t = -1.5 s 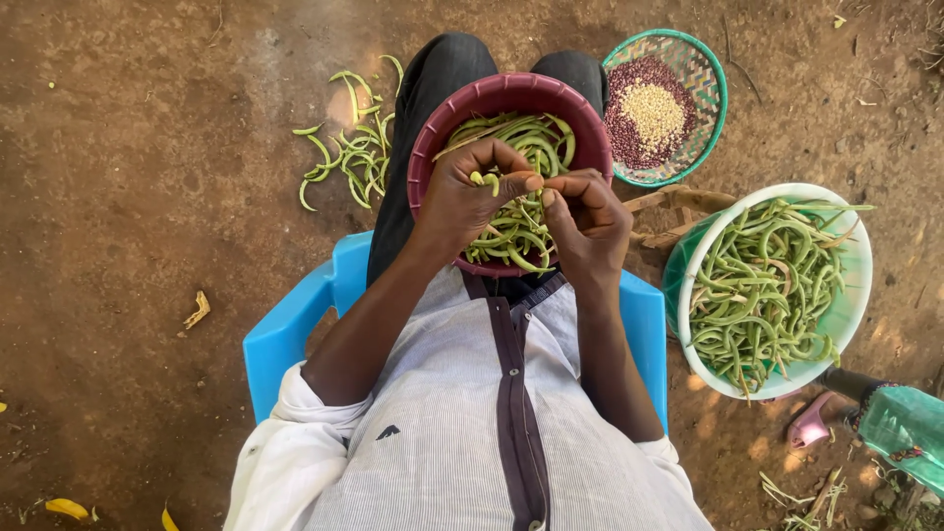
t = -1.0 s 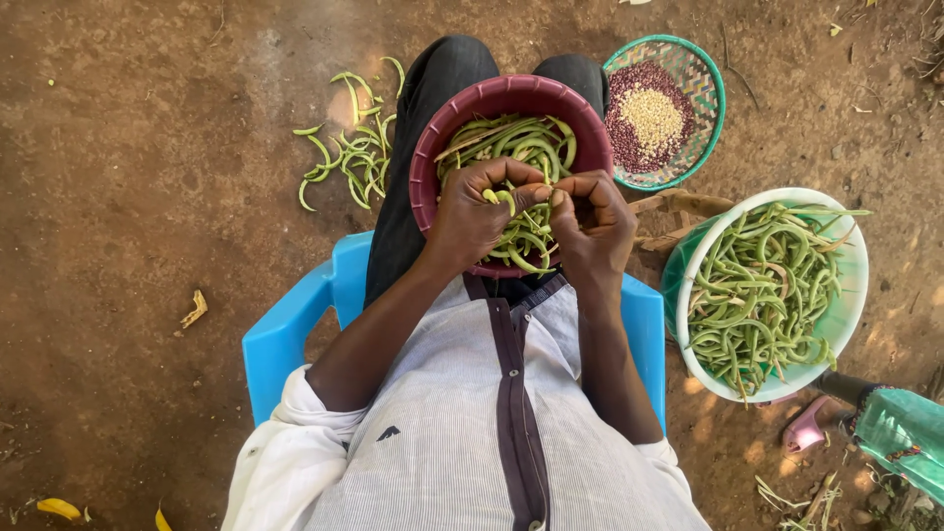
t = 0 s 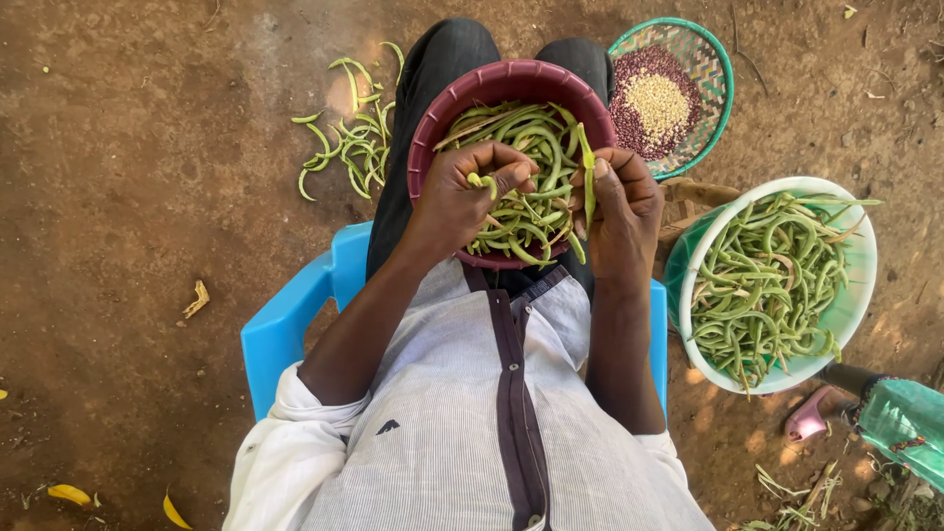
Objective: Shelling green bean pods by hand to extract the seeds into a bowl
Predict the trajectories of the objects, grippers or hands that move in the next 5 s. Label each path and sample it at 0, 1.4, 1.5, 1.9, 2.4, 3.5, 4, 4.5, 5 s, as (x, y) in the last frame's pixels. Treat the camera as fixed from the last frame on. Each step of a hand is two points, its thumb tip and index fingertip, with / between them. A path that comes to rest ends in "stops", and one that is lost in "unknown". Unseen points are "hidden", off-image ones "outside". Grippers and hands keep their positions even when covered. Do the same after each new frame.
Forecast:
green bean pod: (587, 174) (589, 163) (578, 164) (523, 164) (533, 153) (319, 207) stops
green bean pod: hidden hidden hidden hidden hidden (552, 160) (522, 152) (524, 167) (530, 168)
small bunch of green bean pods: (481, 181) (487, 181) (482, 183) (474, 171) (438, 158) (473, 184) (469, 172) (476, 181) (483, 185)
left hand: (526, 166)/(533, 166) (528, 171)/(513, 159) (520, 165)/(515, 161) (525, 147)/(527, 139) (487, 127)/(496, 131) (538, 186)/(543, 183) (531, 160)/(526, 159) (531, 157)/(532, 166) (534, 158)/(543, 166)
right hand: (601, 164)/(592, 160) (609, 160)/(602, 141) (597, 155)/(589, 135) (531, 173)/(546, 143) (542, 189)/(544, 180) (555, 166)/(544, 146) (518, 195)/(516, 183) (531, 197)/(523, 182) (540, 196)/(533, 187)

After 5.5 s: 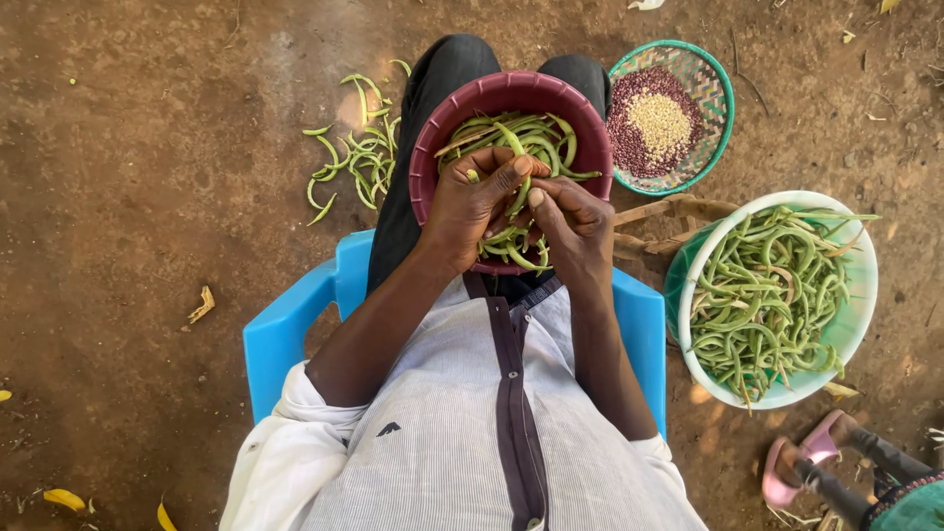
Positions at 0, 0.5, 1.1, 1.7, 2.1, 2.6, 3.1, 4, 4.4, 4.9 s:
small bunch of green bean pods: (472, 176) (478, 180) (487, 208) (492, 205) (482, 189) (479, 190) (483, 190) (486, 199) (485, 180) (480, 180)
right hand: (535, 191)/(523, 184) (542, 189)/(533, 186) (551, 181)/(540, 176) (545, 185)/(540, 183) (541, 191)/(538, 190) (539, 187)/(540, 188) (546, 191)/(538, 190) (547, 188)/(545, 185) (534, 190)/(535, 184) (530, 186)/(532, 181)

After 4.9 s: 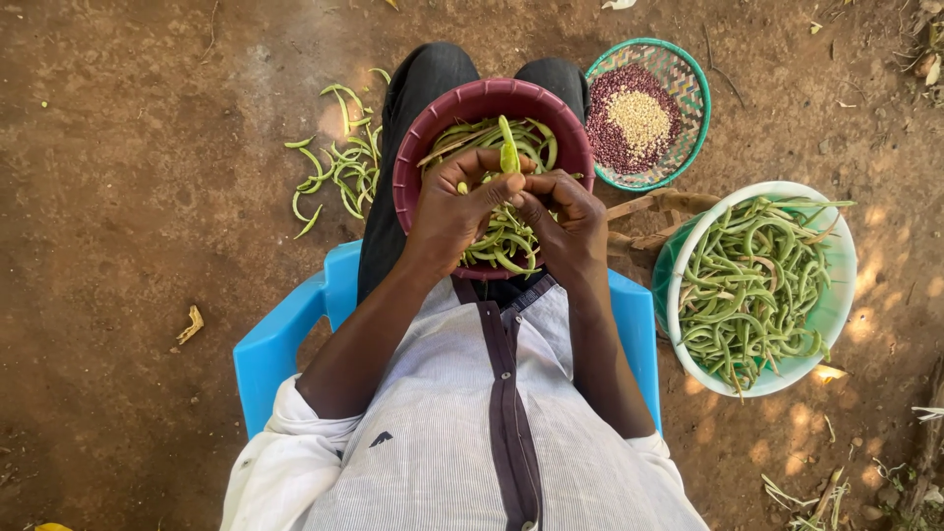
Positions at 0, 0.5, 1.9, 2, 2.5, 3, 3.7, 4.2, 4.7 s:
green bean pod: (510, 162) (508, 158) (537, 161) (543, 158) (529, 159) (534, 157) (515, 161) (520, 161) (506, 157)
small bunch of green bean pods: (463, 187) (467, 193) (480, 193) (481, 204) (477, 211) (481, 190) (476, 209) (463, 200) (465, 199)
left hand: (524, 175)/(525, 161) (520, 171)/(526, 166) (538, 179)/(528, 174) (532, 184)/(526, 178) (524, 183)/(520, 177) (523, 163)/(530, 159) (510, 174)/(517, 170) (502, 174)/(511, 170) (509, 182)/(505, 170)
right hand: (514, 191)/(515, 185) (519, 192)/(518, 184) (543, 195)/(543, 184) (548, 191)/(550, 180) (532, 191)/(531, 187) (540, 181)/(536, 177) (527, 186)/(525, 179) (533, 183)/(531, 178) (525, 180)/(521, 158)

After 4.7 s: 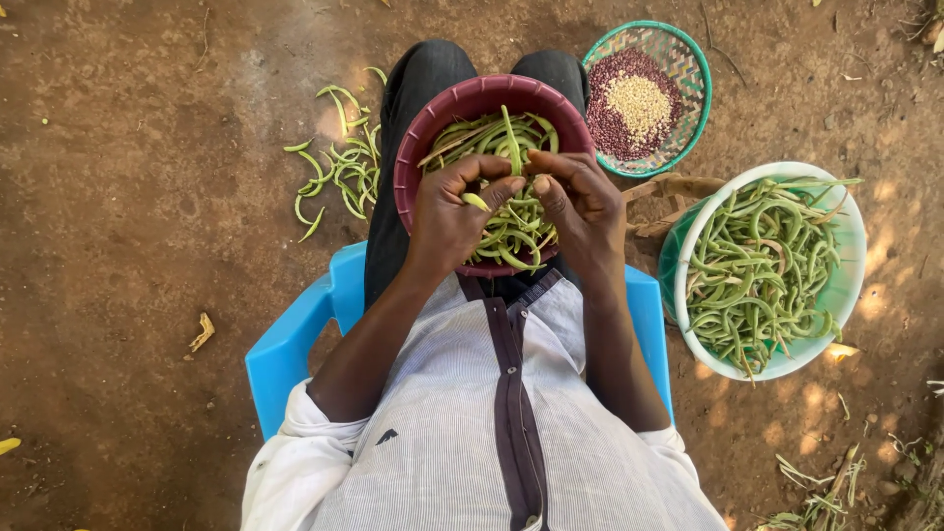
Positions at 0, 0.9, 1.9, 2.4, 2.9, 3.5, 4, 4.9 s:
green bean pod: (515, 156) (510, 180) (514, 188) (508, 185) (512, 187) (510, 191) (518, 173) (505, 169)
small bunch of green bean pods: (475, 201) (463, 182) (463, 183) (458, 177) (457, 176) (457, 179) (462, 188) (450, 179)
left hand: (519, 181)/(514, 169) (510, 157)/(518, 169) (514, 165)/(523, 172) (515, 159)/(511, 178) (510, 160)/(512, 175) (514, 165)/(518, 170) (519, 169)/(512, 157) (499, 159)/(502, 148)
right hand: (536, 179)/(530, 156) (512, 188)/(510, 176) (527, 192)/(515, 191) (516, 187)/(507, 188) (525, 183)/(515, 189) (523, 187)/(514, 188) (533, 167)/(522, 165) (506, 184)/(509, 170)

